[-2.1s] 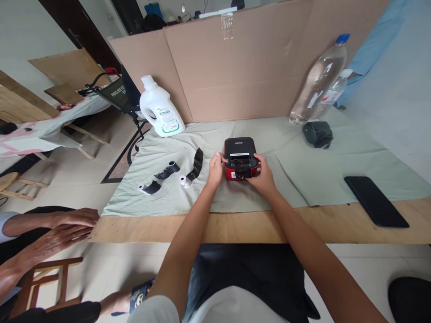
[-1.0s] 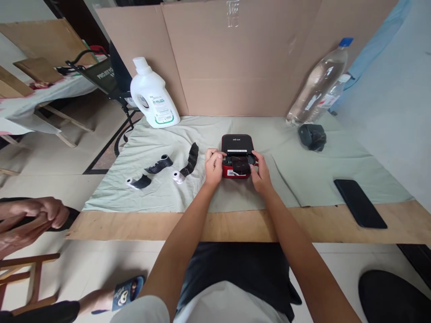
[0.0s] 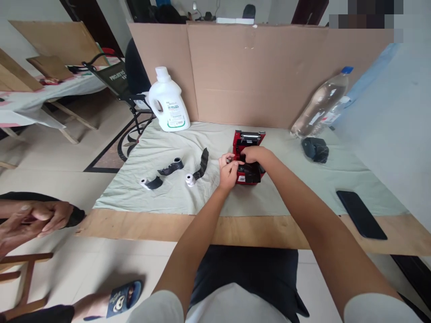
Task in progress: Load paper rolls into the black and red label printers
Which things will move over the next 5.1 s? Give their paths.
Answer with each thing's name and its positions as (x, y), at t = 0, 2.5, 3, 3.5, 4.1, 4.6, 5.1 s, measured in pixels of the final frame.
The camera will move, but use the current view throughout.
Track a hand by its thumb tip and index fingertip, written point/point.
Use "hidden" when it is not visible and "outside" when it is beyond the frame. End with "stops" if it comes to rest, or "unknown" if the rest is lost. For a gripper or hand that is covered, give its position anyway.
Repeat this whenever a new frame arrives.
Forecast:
paper roll with black strip: (196, 174) (232, 167) (234, 170) (251, 165) (251, 169) (255, 174) (258, 179)
left hand: (236, 161)/(243, 166) (247, 168)/(234, 148) unknown
right hand: (243, 163)/(243, 159) (240, 161)/(251, 165) (236, 165)/(240, 164) (251, 155)/(249, 154) (243, 160)/(243, 160) (264, 133)/(261, 134) (263, 159)/(264, 152)

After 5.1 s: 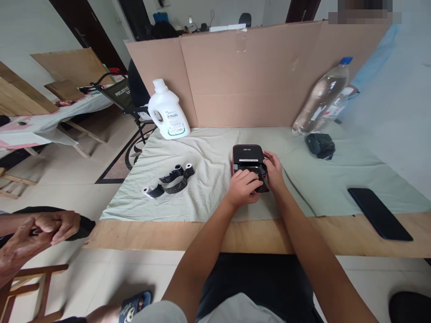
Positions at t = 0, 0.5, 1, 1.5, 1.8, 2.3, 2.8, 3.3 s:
left hand: (256, 188)/(261, 186) (233, 162)/(233, 158) (235, 160)/(235, 161) (234, 160)/(234, 162) (235, 158)/(233, 155) (233, 136)/(238, 139) (236, 161)/(239, 155) (235, 159)/(240, 162)
right hand: (264, 160)/(264, 152) (263, 161)/(263, 154) (262, 161)/(262, 153) (264, 159)/(262, 155) (262, 160)/(263, 153) (266, 146)/(266, 138) (261, 157)/(260, 150) (262, 160)/(259, 151)

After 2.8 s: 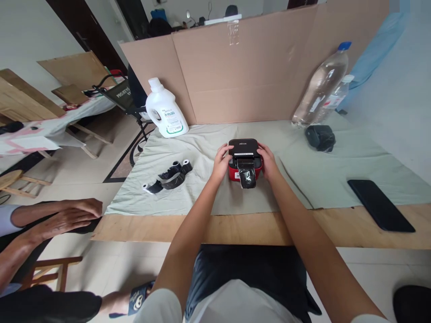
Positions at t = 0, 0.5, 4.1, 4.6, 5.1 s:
red and black label printer: (244, 160) (245, 160) (182, 137) stops
small black label printer: (320, 138) (320, 138) hidden (322, 136) (262, 148)
left hand: (231, 156)/(234, 149) (230, 154)/(235, 156) (233, 204)/(232, 187) stops

